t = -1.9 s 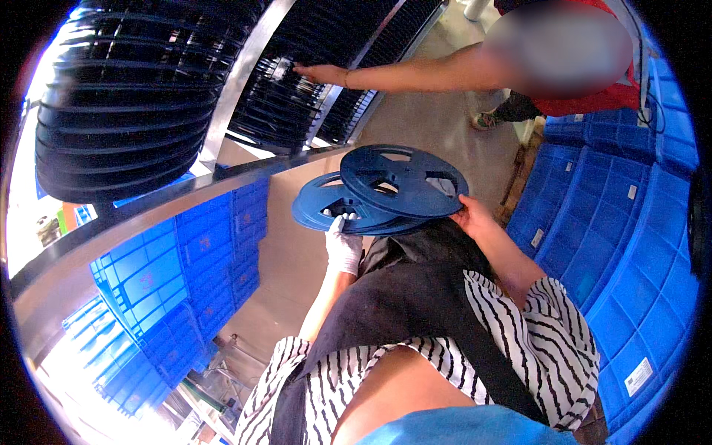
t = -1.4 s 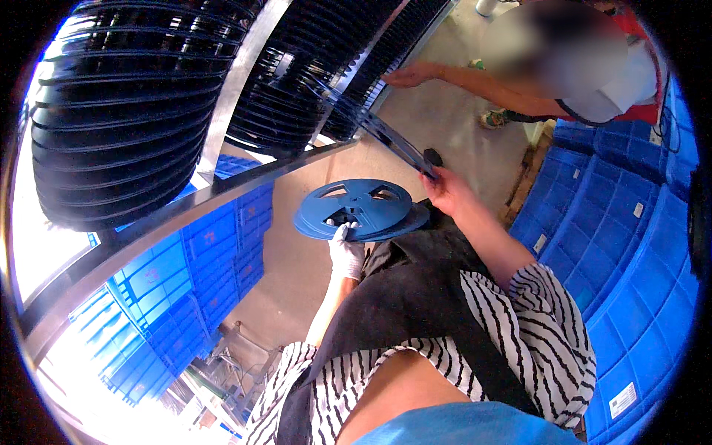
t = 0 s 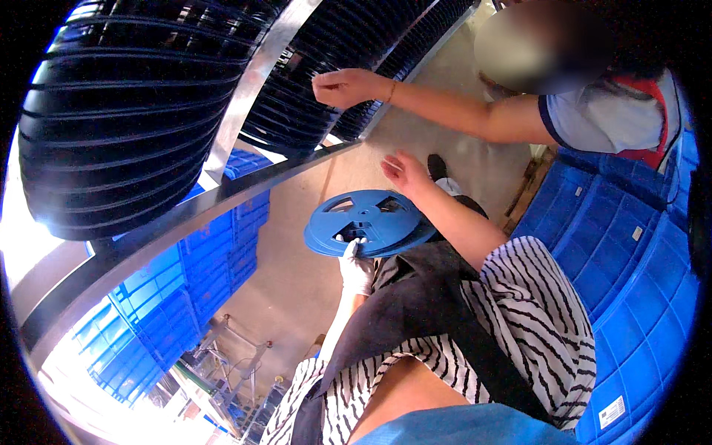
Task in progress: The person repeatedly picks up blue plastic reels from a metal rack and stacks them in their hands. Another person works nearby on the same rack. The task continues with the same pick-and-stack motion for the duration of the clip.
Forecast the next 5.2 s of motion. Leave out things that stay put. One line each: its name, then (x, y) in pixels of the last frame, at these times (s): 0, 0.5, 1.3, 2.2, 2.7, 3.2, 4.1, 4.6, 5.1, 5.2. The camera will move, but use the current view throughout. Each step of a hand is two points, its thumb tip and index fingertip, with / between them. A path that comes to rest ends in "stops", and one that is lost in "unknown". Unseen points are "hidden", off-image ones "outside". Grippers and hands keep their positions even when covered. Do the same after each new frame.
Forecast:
stack of blue plastic reels: (365, 224) (362, 220) (355, 213) (353, 235) (357, 220) (359, 208) (353, 236) (351, 240) (348, 234) (347, 228)
blue plastic reel: hidden hidden hidden (298, 57) (360, 67) (475, 147) (331, 52) (323, 30) hidden hidden
left hand: (357, 244)/(345, 236) (353, 240)/(337, 230) (347, 231)/(335, 223) (349, 257)/(342, 252) (344, 239)/(339, 234) (353, 224)/(339, 212) (346, 256)/(335, 248) (346, 263)/(333, 256) (343, 255)/(330, 246) (342, 251)/(328, 242)
right hand: (396, 152)/(395, 152) (426, 183)/(424, 182) (339, 83)/(329, 85) (331, 44)/(324, 39) (386, 83)/(375, 76) (489, 187)/(489, 176) (373, 78)/(365, 61) (346, 41)/(346, 31) (375, 92)/(381, 84) (391, 131)/(395, 122)

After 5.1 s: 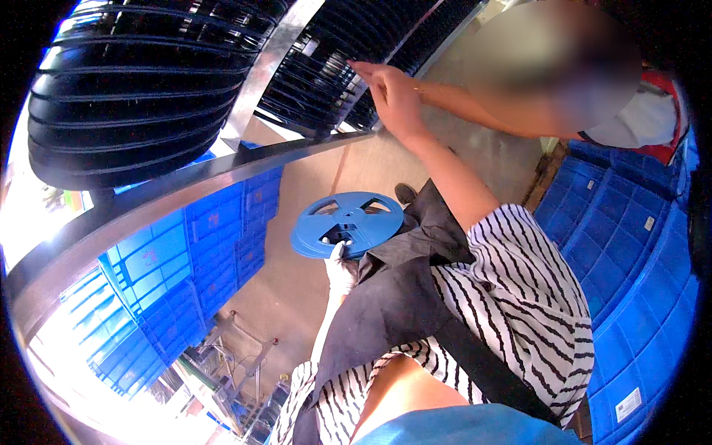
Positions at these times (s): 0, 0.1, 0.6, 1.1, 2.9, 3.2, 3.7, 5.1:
stack of blue plastic reels: (348, 224) (348, 218) (342, 208) (338, 209) (346, 218) (347, 222) (356, 235) (357, 227)
blue plastic reel: hidden hidden hidden (339, 200) (423, 126) (368, 69) (330, 33) hidden
left hand: (344, 244)/(331, 236) (342, 240)/(329, 232) (339, 228)/(328, 215) (336, 219)/(317, 205) (314, 218)/(321, 217) (315, 232)/(322, 228) (329, 249)/(333, 245) (332, 236)/(338, 234)
right hand: (372, 82)/(377, 75) (388, 120)/(392, 112) (424, 167)/(423, 159) (386, 207)/(391, 193) (481, 173)/(474, 168) (420, 109)/(421, 106) (368, 54)/(374, 50) (422, 203)/(420, 193)

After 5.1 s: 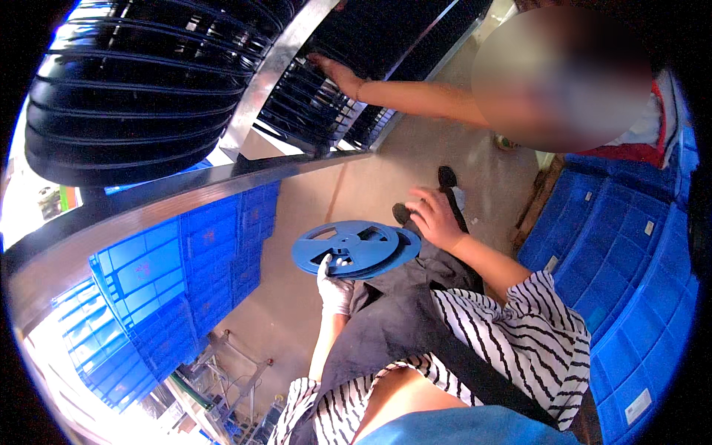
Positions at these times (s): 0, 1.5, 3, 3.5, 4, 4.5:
stack of blue plastic reels: (353, 249) (341, 250) (348, 245) (348, 247) (348, 248) (336, 251)
blue plastic reel: hidden (297, 71) (405, 201) (395, 175) (396, 123) (330, 77)
right hand: (414, 215)/(410, 203) (336, 64)/(321, 57) (473, 246)/(468, 232) (457, 218)/(449, 198) (456, 189)/(454, 171) (366, 103)/(360, 90)

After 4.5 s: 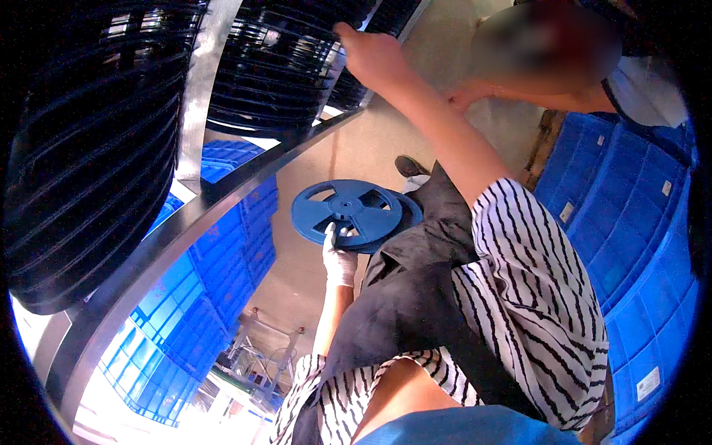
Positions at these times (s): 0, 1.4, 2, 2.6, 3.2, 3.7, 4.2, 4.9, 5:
stack of blue plastic reels: (352, 215) (328, 218) (318, 230) (311, 223) (368, 201) (365, 189) (372, 183) (354, 203) (357, 196)
blue plastic reel: hidden hidden hidden hidden (373, 195) (372, 183) (377, 177) (431, 151) (437, 154)
left hand: (332, 229)/(336, 222) (315, 225)/(327, 214) (307, 232)/(314, 225) (314, 232)/(299, 223) (378, 207)/(346, 200) (379, 195)/(348, 184) (384, 190)/(356, 176) (360, 224)/(361, 197) (361, 224)/(373, 196)
right hand: (348, 43)/(338, 29) (392, 170)/(385, 157) (384, 181)/(378, 173) (356, 233)/(349, 216) (391, 205)/(384, 194) (393, 202)/(384, 187) (393, 201)/(387, 189) (432, 168)/(436, 163) (437, 163)/(443, 154)

